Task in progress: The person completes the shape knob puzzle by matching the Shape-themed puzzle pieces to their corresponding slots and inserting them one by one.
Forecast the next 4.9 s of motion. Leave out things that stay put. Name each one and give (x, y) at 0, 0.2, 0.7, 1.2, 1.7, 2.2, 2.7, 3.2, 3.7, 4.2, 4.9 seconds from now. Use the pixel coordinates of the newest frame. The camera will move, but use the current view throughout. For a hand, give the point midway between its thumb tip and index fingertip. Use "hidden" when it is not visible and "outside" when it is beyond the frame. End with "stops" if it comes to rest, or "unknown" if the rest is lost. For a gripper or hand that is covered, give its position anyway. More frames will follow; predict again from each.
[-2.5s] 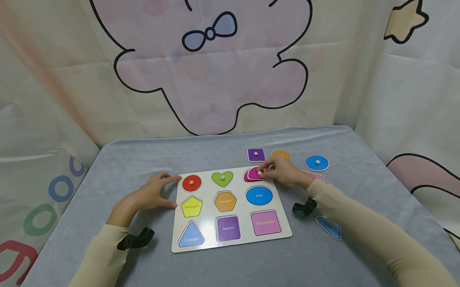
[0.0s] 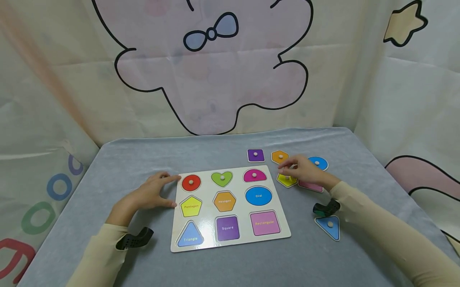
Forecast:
yellow pentagon puzzle piece: (287, 180) (287, 180) (287, 179) (286, 179) (285, 176) (278, 173) (273, 176) (266, 180) (259, 184) (252, 187) (242, 191)
right hand: (282, 171) (285, 172) (289, 177) (290, 179) (288, 176) (282, 175) (276, 177) (269, 181) (262, 185) (255, 188) (246, 192)

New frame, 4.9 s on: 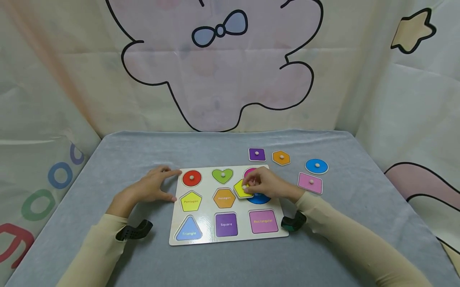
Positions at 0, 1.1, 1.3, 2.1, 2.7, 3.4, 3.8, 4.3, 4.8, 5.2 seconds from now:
yellow pentagon puzzle piece: (244, 189) (218, 197) (214, 199) (197, 200) (190, 201) stops
right hand: (246, 190) (220, 199) (215, 200) (198, 202) (190, 204) (191, 204) (191, 205) (189, 200) (199, 192) (209, 184)

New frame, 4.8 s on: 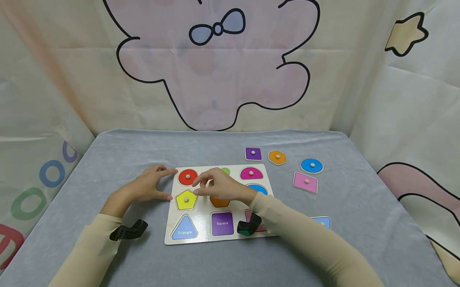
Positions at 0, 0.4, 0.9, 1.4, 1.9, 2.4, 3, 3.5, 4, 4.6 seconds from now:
right hand: (195, 191) (205, 183) (218, 171) (233, 163) (250, 158) (261, 157) (268, 155) (271, 154) (277, 154) (280, 157)

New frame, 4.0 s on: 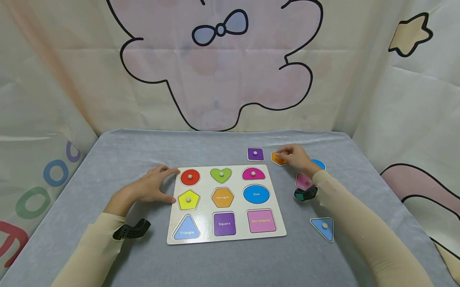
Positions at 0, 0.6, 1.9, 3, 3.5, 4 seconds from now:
orange hexagon puzzle piece: (279, 159) (280, 158) (279, 158) (262, 163) (256, 166) (250, 170)
right hand: (280, 155) (282, 158) (280, 158) (266, 164) (260, 168) (254, 172)

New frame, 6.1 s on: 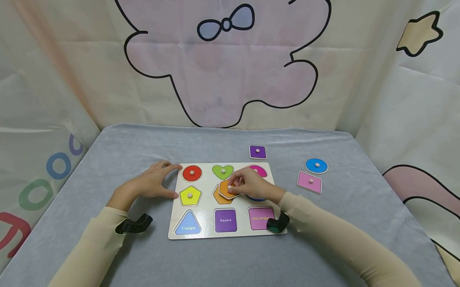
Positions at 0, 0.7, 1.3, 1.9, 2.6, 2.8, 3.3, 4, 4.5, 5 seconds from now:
right hand: (231, 191) (227, 194) (225, 196) (225, 197) (227, 195) (228, 194) (239, 192) (257, 181) (276, 167) (295, 163)

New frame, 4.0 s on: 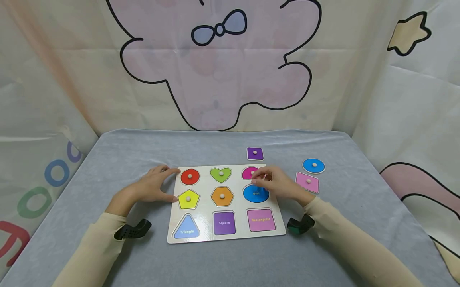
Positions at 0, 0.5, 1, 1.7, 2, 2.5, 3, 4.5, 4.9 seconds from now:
blue oval puzzle piece: (313, 166) (313, 166) (313, 166) (313, 166) (313, 166) (314, 166) (314, 167) (302, 165) (295, 168)
right hand: (255, 182) (273, 168) (292, 163) (310, 162) (315, 163) (317, 165) (318, 166) (307, 165) (301, 169)

